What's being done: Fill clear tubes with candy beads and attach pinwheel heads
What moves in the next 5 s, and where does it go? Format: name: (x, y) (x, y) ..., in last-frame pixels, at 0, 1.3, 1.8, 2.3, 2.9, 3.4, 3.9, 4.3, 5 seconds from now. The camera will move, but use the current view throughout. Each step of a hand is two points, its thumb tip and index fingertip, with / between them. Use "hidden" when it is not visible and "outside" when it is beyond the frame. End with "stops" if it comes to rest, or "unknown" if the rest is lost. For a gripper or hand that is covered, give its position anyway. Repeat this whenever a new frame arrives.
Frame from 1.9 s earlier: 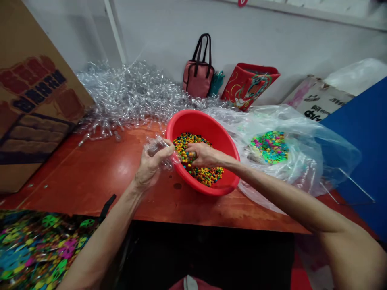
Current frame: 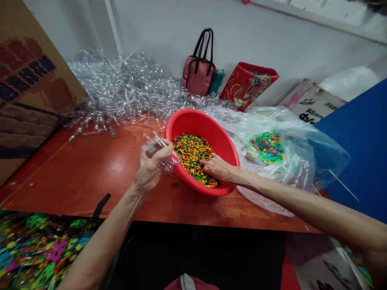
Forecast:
red plastic basin of candy beads: (201, 152) (198, 156) (199, 155) (200, 156) (200, 156) (196, 160) stops
bunch of clear plastic tubes: (160, 152) (156, 171) (156, 170) (159, 169) (156, 169) (146, 179) (163, 138) (181, 133) (184, 132)
left hand: (175, 146)/(171, 146) (171, 171)/(168, 169) (170, 170)/(167, 167) (173, 169)/(169, 166) (170, 168)/(167, 165) (156, 175)/(153, 177) (179, 141)/(177, 141) (192, 142)/(188, 141) (184, 139)/(183, 138)
right hand: (207, 170)/(207, 175) (199, 157)/(200, 159) (202, 159)/(201, 161) (188, 177)/(187, 177) (202, 163)/(200, 156) (180, 150)/(181, 146) (173, 151)/(173, 148) (184, 148)/(184, 146) (196, 149)/(194, 149)

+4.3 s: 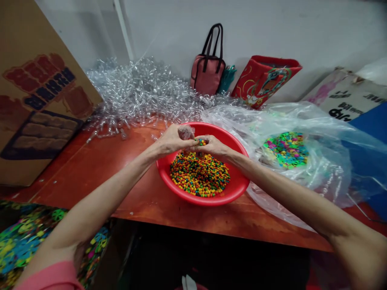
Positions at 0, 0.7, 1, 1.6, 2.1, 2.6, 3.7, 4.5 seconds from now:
bunch of clear plastic tubes: (186, 135) (191, 133) (190, 132) (168, 128) (164, 133) (164, 135) (172, 138) (172, 139)
left hand: (198, 145)/(193, 143) (190, 141)/(190, 139) (189, 140)/(189, 138) (185, 127)/(178, 128) (179, 134)/(172, 130) (177, 137)/(172, 132) (182, 138)/(179, 132) (182, 139)/(178, 133)
right hand: (190, 151)/(190, 149) (203, 151)/(202, 151) (193, 166)/(194, 171) (194, 170)/(196, 167) (185, 169)/(183, 165) (193, 148)/(195, 145) (197, 173)/(195, 171) (201, 167)/(205, 166)

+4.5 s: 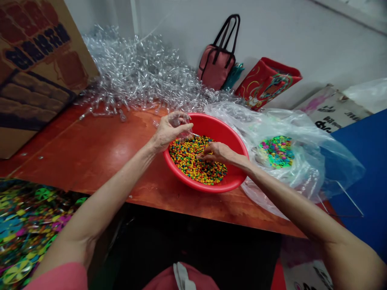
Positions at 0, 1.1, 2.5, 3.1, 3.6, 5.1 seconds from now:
left hand: (193, 126)/(188, 120) (191, 123)/(185, 117) (190, 123)/(184, 117) (190, 122)/(184, 115) (188, 119)/(183, 114) (187, 119)/(182, 113)
right hand: (201, 158)/(205, 158) (194, 164)/(191, 160) (201, 163)/(196, 163) (200, 177)/(198, 183) (209, 136)/(211, 132) (186, 167)/(186, 166)

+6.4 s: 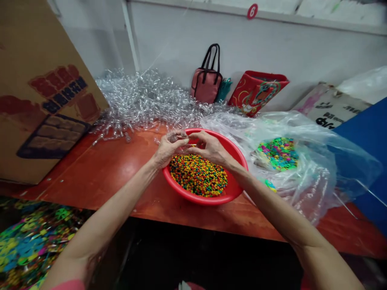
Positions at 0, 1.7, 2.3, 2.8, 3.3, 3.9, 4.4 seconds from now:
bunch of clear plastic tubes: (179, 140) hidden (198, 162) (215, 159) (207, 170) (209, 162) (218, 156)
right hand: (189, 147)/(187, 138) (239, 155)/(234, 156) stops

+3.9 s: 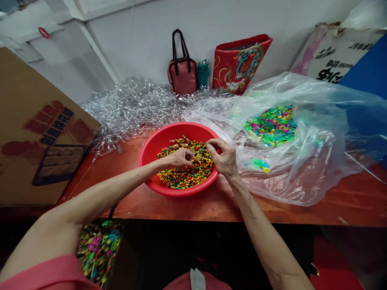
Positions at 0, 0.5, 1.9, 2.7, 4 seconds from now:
bunch of clear plastic tubes: (189, 156) (196, 149) (190, 145) (202, 150) (185, 155)
left hand: (193, 168)/(193, 166) (207, 156)/(204, 154) (204, 151)/(202, 149) (208, 159)/(206, 156) (194, 164)/(194, 162)
right hand: (208, 145)/(205, 147) (208, 145)/(206, 148) (214, 141)/(208, 135) (210, 145)/(204, 141) (190, 155)/(187, 152)

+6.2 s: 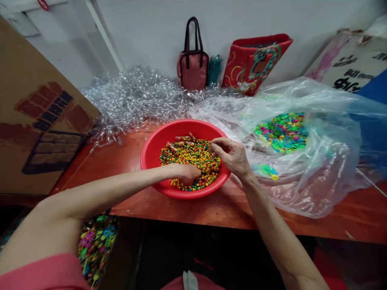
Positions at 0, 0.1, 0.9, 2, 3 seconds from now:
bunch of clear plastic tubes: (197, 173) (202, 170) (195, 161) (207, 152) (190, 145)
left hand: (188, 182)/(191, 184) (196, 182)/(197, 182) (199, 175)/(196, 171) (217, 161)/(212, 155) (203, 154)/(200, 148)
right hand: (211, 145)/(208, 146) (212, 145)/(209, 146) (215, 142)/(212, 143) stops

